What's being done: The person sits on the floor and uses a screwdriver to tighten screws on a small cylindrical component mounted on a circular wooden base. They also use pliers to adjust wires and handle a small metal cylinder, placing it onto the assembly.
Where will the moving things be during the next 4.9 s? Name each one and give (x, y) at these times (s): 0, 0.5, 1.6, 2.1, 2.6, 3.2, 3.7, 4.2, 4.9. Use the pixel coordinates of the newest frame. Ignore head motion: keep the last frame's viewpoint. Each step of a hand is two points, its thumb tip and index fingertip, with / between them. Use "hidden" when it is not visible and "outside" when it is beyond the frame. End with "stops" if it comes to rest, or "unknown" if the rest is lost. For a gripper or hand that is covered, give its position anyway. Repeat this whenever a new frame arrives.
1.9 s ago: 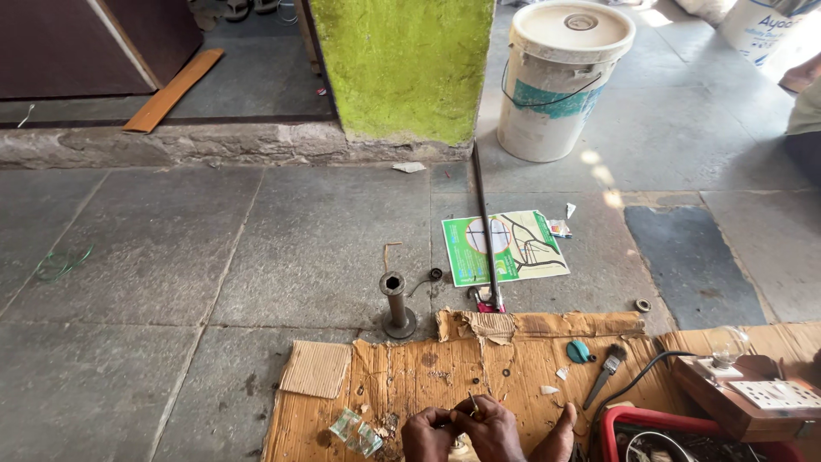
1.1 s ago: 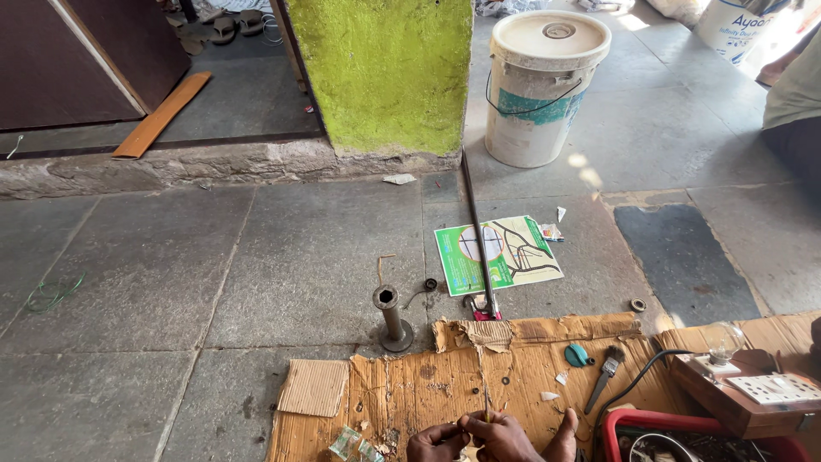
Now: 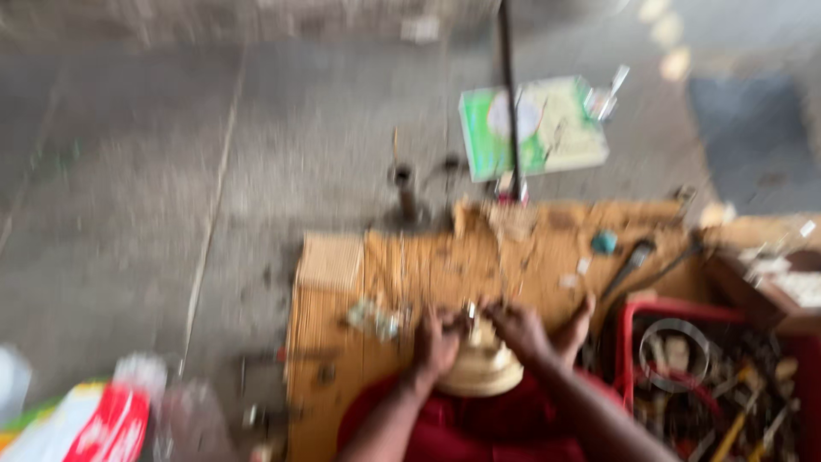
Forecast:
cream round fan motor housing: (478, 363) (475, 378) stops
yellow-handled screwdriver: (490, 309) (481, 320) (500, 361) (498, 357) stops
left hand: (461, 326)/(450, 313) (471, 362)/(454, 329) (457, 351)/(456, 352) (458, 349)/(457, 352) stops
right hand: (489, 311)/(488, 312) (471, 338)/(475, 324) (505, 348)/(507, 356) (503, 359)/(515, 373) (496, 349)/(510, 367) (497, 356)/(504, 356) (499, 351)/(505, 358) (493, 356)/(509, 377) (491, 362)/(491, 344)

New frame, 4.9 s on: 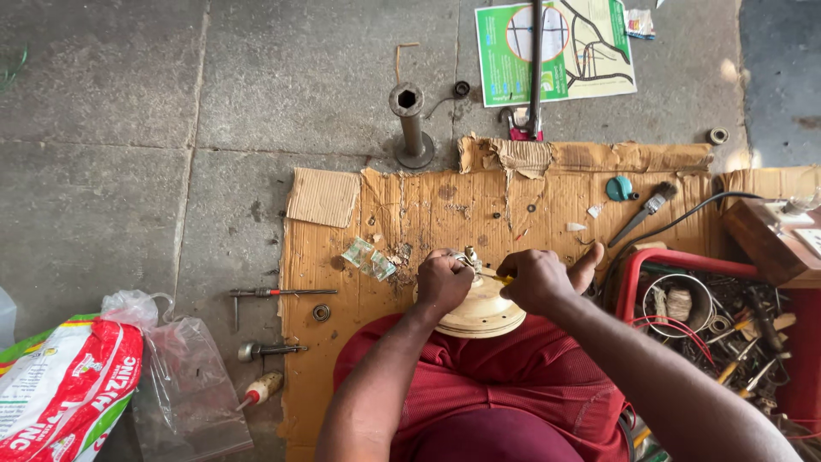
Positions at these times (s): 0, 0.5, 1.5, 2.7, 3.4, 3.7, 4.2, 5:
right hand: (498, 287)/(499, 268) (496, 275)/(505, 293) (503, 290)/(504, 274) (510, 277)/(512, 271) (503, 264)/(511, 281) (504, 289)/(508, 271) (503, 276)/(512, 271) (499, 271)/(513, 289)

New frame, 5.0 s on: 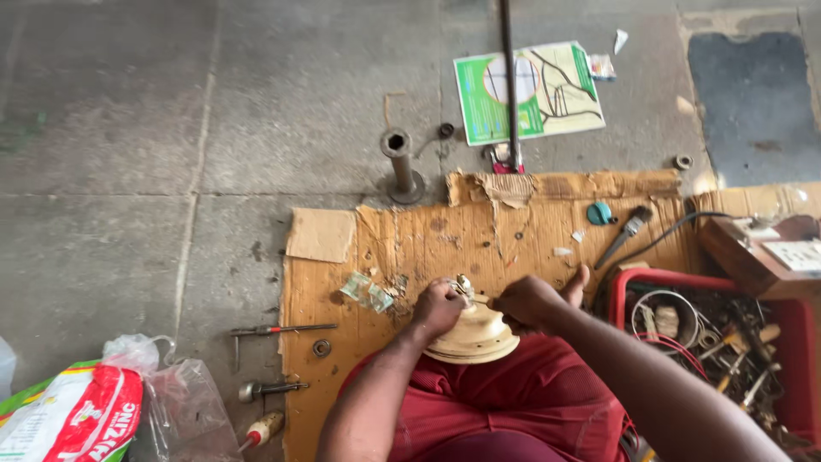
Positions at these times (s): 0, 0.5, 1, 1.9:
yellow-handled screwdriver: (491, 304) (525, 302) (479, 279) hidden
left hand: (462, 302)/(459, 306) (417, 311)/(415, 309) (418, 330)/(445, 343) (430, 313)/(440, 321)
right hand: (489, 300)/(503, 316) (511, 313)/(525, 323) (456, 284)/(480, 300) (501, 304)/(500, 324)

